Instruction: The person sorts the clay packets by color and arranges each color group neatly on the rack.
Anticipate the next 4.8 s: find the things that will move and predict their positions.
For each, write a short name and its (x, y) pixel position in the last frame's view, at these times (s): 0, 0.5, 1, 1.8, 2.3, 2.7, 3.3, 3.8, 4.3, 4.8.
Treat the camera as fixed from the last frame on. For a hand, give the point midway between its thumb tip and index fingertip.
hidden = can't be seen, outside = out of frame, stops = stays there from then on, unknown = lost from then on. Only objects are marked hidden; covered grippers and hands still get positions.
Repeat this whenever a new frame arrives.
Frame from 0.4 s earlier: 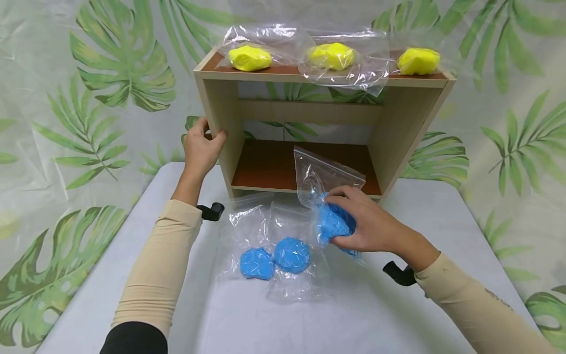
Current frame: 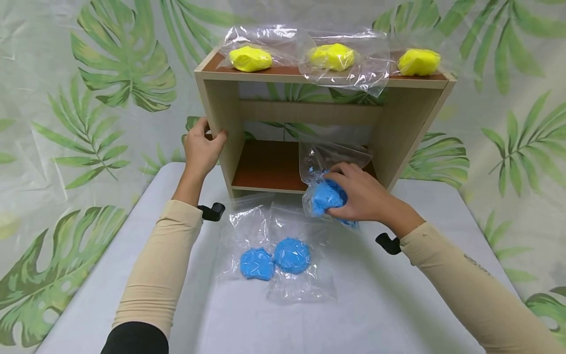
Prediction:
large blue clay packet: (333, 200) (331, 182) (334, 174) (344, 173) (349, 173) (354, 174) stops
right hand: (329, 194) (329, 177) (335, 171) (343, 171) (348, 172) (337, 176) (291, 245) (286, 253) stops

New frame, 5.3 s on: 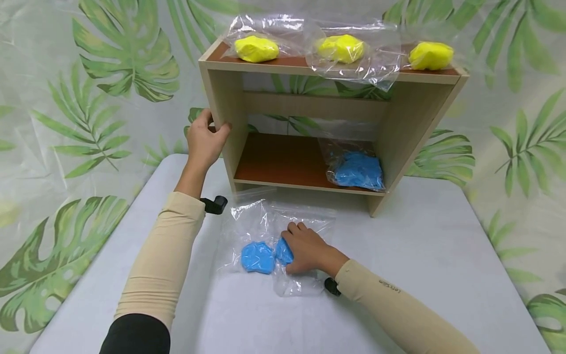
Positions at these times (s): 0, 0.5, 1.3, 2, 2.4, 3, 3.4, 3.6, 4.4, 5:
round blue clay packet: (289, 251) (295, 254) (307, 248) (314, 244) (304, 245) (275, 235) (279, 214) (277, 194) (296, 164) (294, 160)
right hand: (287, 250) (293, 252) (304, 246) (310, 242) (299, 244) (270, 233) (275, 215) (276, 195) (298, 163) (296, 158)

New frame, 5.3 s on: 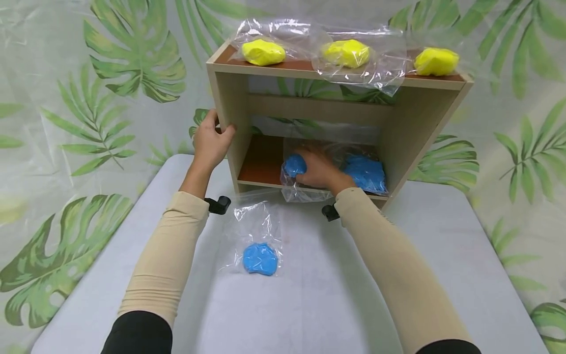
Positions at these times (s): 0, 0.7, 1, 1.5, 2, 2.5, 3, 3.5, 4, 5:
round blue clay packet: (297, 165) (298, 165) (303, 166) (306, 165) (307, 165) stops
right hand: (299, 164) (301, 164) (306, 163) (308, 164) (308, 161) (291, 179) (268, 242) (261, 257) (260, 258) (269, 252)

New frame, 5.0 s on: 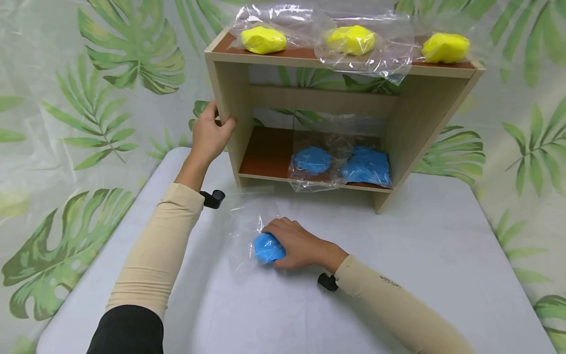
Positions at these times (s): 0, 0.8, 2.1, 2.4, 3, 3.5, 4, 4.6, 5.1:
small blue clay packet: (269, 248) (307, 232) (360, 174) (352, 159) (325, 147) (301, 141) (291, 150) (280, 161) (280, 162)
right hand: (271, 246) (306, 231) (363, 176) (356, 160) (326, 146) (303, 141) (295, 149) (283, 159) (282, 160)

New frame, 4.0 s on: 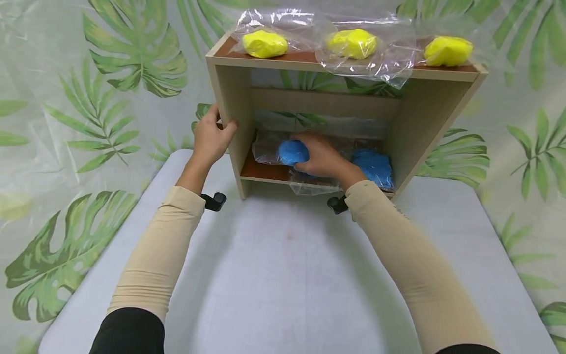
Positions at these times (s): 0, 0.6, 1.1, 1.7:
small blue clay packet: (293, 152) (282, 163) stops
right hand: (297, 152) (285, 161) (284, 162) (332, 194)

